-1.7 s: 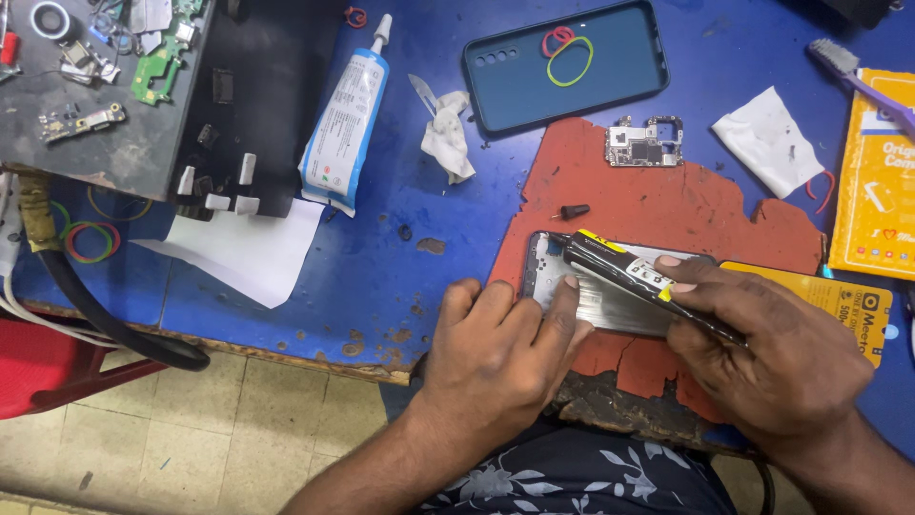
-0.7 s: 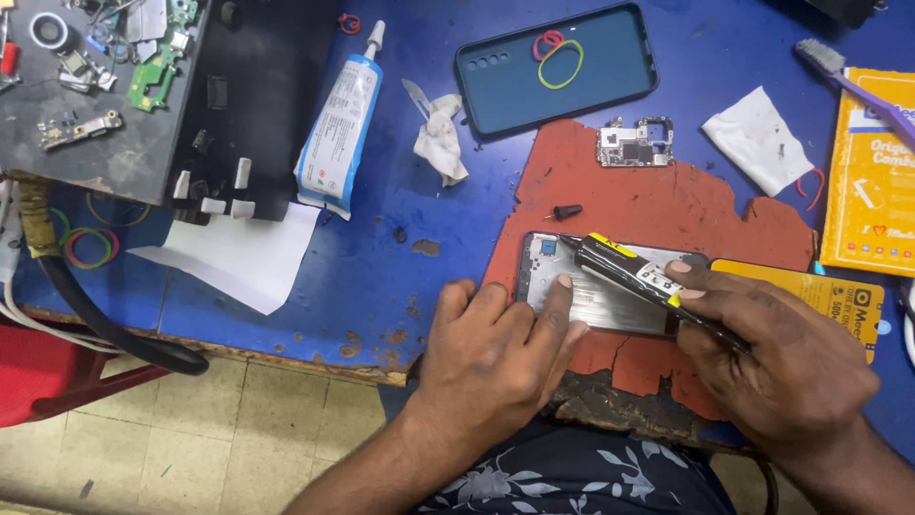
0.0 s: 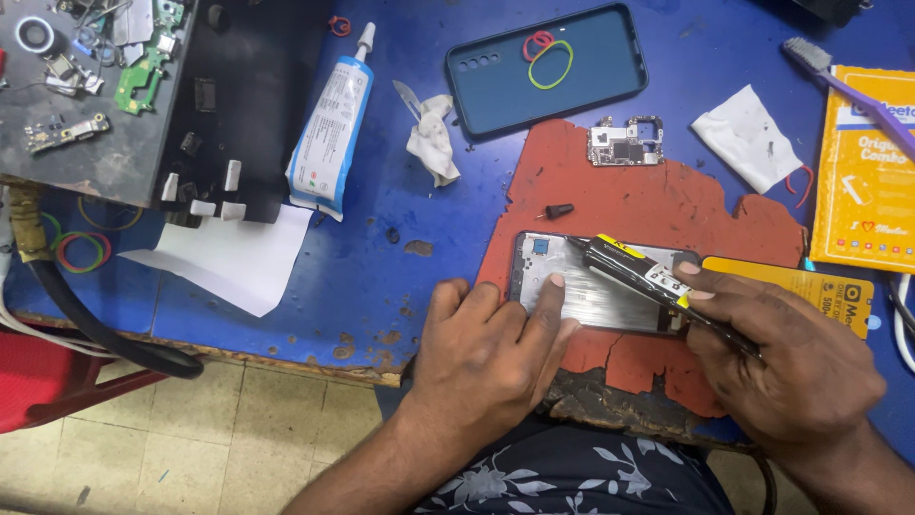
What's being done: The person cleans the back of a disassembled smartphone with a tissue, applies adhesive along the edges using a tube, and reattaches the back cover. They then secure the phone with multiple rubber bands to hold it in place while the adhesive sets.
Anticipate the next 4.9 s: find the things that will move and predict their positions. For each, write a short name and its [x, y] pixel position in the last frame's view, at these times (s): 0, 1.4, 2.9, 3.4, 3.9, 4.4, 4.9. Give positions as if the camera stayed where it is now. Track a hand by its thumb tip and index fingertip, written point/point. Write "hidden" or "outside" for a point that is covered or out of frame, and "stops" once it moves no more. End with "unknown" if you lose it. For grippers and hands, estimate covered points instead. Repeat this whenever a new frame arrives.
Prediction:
black adhesive tube with white label: [658, 286] [710, 295] [783, 313] [780, 321] [792, 314] [611, 283] [606, 287]
left hand: [567, 330]/[555, 284] [564, 325]/[554, 282] [561, 325]/[554, 282] [563, 328]/[554, 283] [562, 336]/[550, 289] [516, 324]/[498, 290] [517, 324]/[497, 291]
right hand: [693, 306]/[712, 293] [747, 321]/[772, 304] [823, 340]/[830, 328] [824, 353]/[834, 331] [784, 338]/[808, 321] [645, 301]/[656, 278] [641, 305]/[652, 286]

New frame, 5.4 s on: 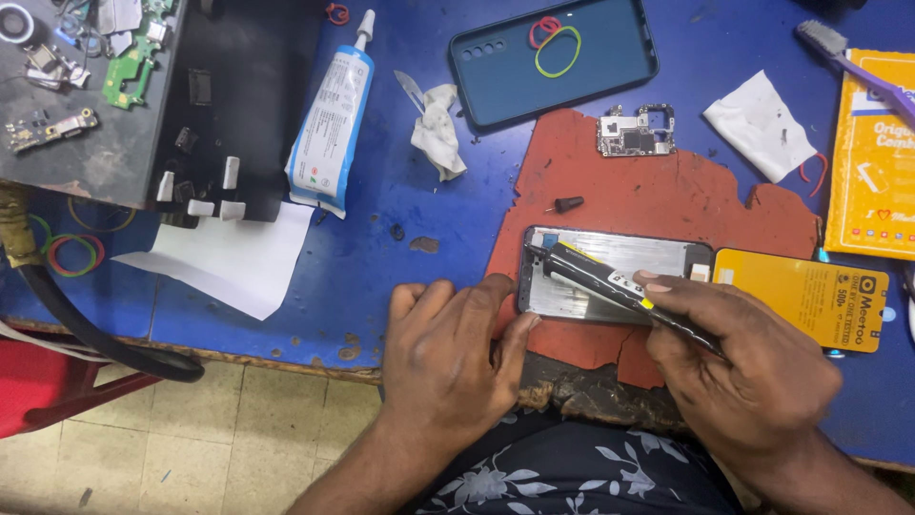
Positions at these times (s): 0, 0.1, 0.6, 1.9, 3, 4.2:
black adhesive tube with white label: [618, 292] [617, 292] [617, 304] [620, 321] [620, 342] [638, 330]
left hand: [527, 319]/[509, 290] [528, 319]/[508, 290] [529, 318]/[508, 291] [527, 318]/[506, 290] [516, 325]/[512, 280] [497, 357]/[532, 270]
right hand: [660, 310]/[671, 289] [659, 312]/[671, 289] [658, 319]/[666, 297] [654, 335]/[664, 314] [645, 368]/[665, 341] [690, 365]/[670, 316]

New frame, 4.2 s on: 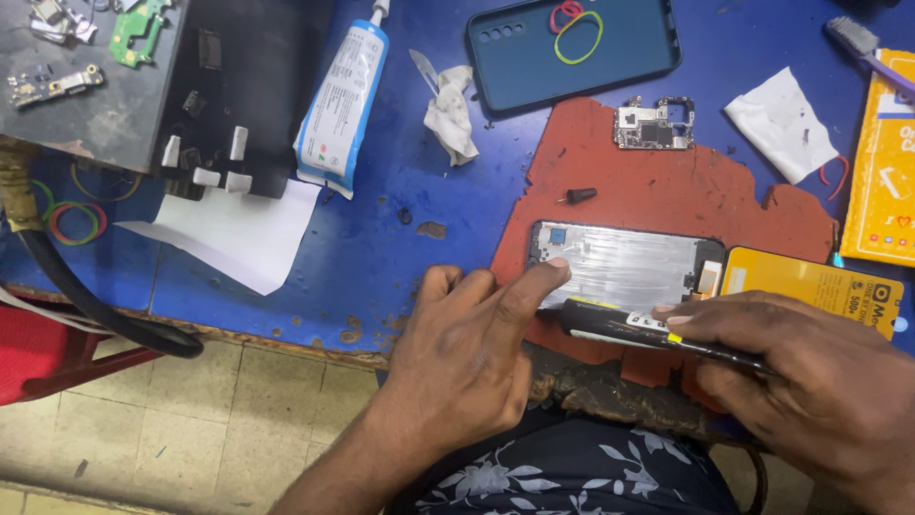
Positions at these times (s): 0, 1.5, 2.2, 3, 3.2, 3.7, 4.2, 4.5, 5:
black adhesive tube with white label: [650, 330] [729, 342] [767, 346] [807, 351] [804, 352] outside outside outside [849, 327]
smartphone frame with silver inner plate: [623, 273] [631, 266] [638, 262] [644, 263] [647, 265] [736, 283] [736, 283] [736, 283] hidden
Meetoo replacement screen with yellow backing: [812, 290] [812, 290] [812, 290] [812, 290] [812, 290] [812, 290] [900, 309] [863, 266] [666, 264]
left hand: [507, 351]/[549, 264] [524, 327]/[557, 258] [542, 321]/[559, 252] [541, 322]/[558, 253] [542, 323]/[558, 257] [625, 336]/[654, 271] [781, 355]/outside [796, 346]/[883, 186] [684, 341]/[676, 184]
right hand: [702, 368]/[684, 318] [798, 364]/[764, 332] [832, 370]/[813, 336] [871, 374]/[853, 342] [878, 387]/[842, 343] outside outside outside [896, 320]/outside

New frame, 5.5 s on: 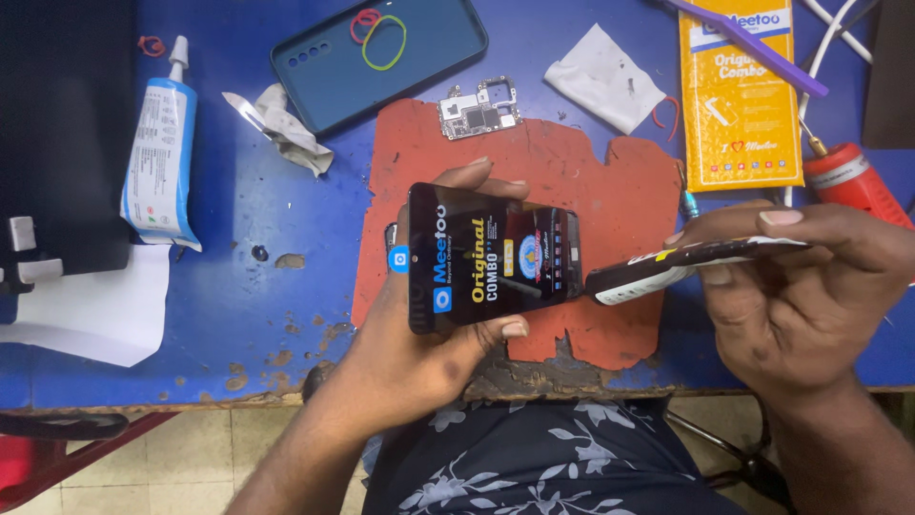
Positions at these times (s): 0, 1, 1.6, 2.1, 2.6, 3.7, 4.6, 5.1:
black adhesive tube with white label: [679, 267] [663, 223] [659, 178] [655, 145] [736, 93] [694, 125] stops
right hand: [713, 249]/[791, 221] [689, 222]/[751, 164] [682, 171]/[758, 112] [674, 137]/[750, 75] [765, 88]/[805, 29] [633, 320]/[601, 280] [630, 286]/[590, 235] [625, 276]/[588, 225]

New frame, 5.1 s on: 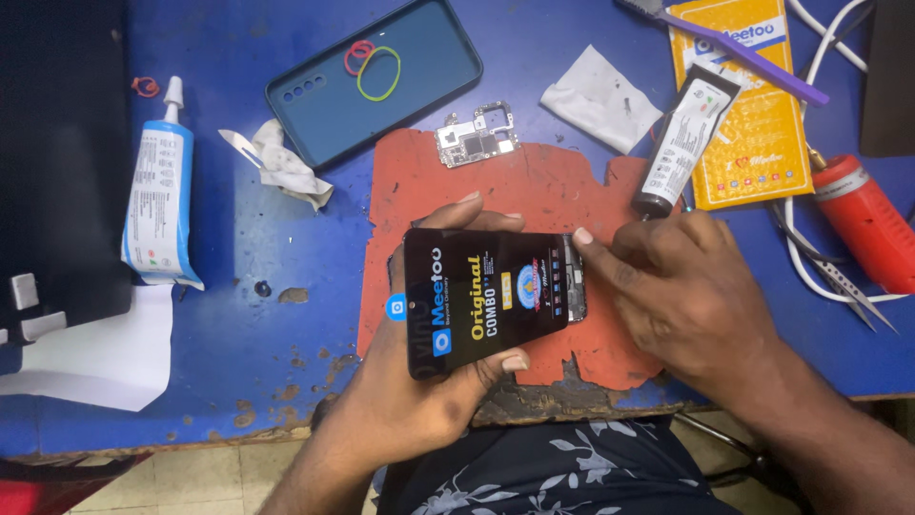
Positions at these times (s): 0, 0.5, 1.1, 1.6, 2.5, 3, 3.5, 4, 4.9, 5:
Meetoo replacement screen with yellow backing: [488, 296] [495, 293] [493, 291] [489, 292] [592, 318] [720, 297] [696, 308] [681, 294] [530, 304] [518, 298]
left hand: [529, 357]/[472, 208] [542, 359]/[474, 210] [539, 357]/[475, 213] [537, 360]/[467, 210] [584, 401]/[538, 235] [578, 314]/[601, 281] [604, 322]/[616, 305] [329, 284]/[363, 293] [471, 393]/[413, 258] [493, 396]/[452, 249]
right hand: [622, 291]/[584, 243] [658, 355]/[612, 302] [637, 354]/[593, 318] [655, 377]/[611, 333] [577, 361]/[603, 262] [621, 327]/[665, 217] [612, 335]/[644, 241] [609, 328]/[642, 216] [571, 333]/[597, 195] [568, 335]/[590, 195]

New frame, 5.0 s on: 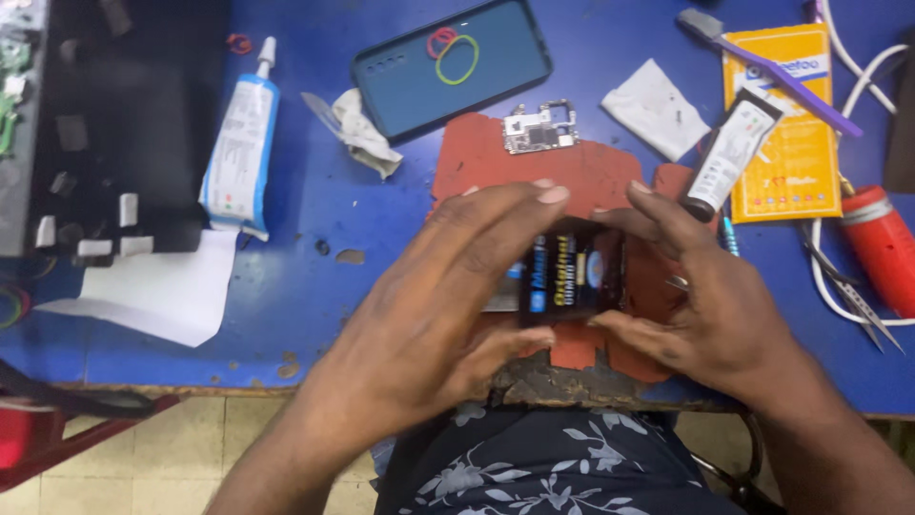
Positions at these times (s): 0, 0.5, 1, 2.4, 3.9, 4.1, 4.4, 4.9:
smartphone frame with silver inner plate: [503, 293] hidden hidden hidden [534, 322] [532, 325] [530, 326] [540, 331]
Meetoo replacement screen with yellow backing: [572, 272] [547, 267] [539, 267] [536, 276] [552, 298] [550, 300] [550, 301] [559, 307]
left hand: [548, 353]/[544, 196] [502, 327]/[493, 196] [493, 321]/[482, 210] [478, 301]/[438, 205] [512, 282]/[514, 226] [510, 284]/[516, 228] [509, 291]/[517, 231] [494, 309]/[513, 249]
right hand: [604, 324]/[643, 187] [617, 320]/[652, 192] [618, 322]/[648, 194] [609, 315]/[605, 284] [603, 325]/[595, 312] [603, 326]/[594, 311] [600, 327]/[595, 312] [609, 329]/[607, 315]

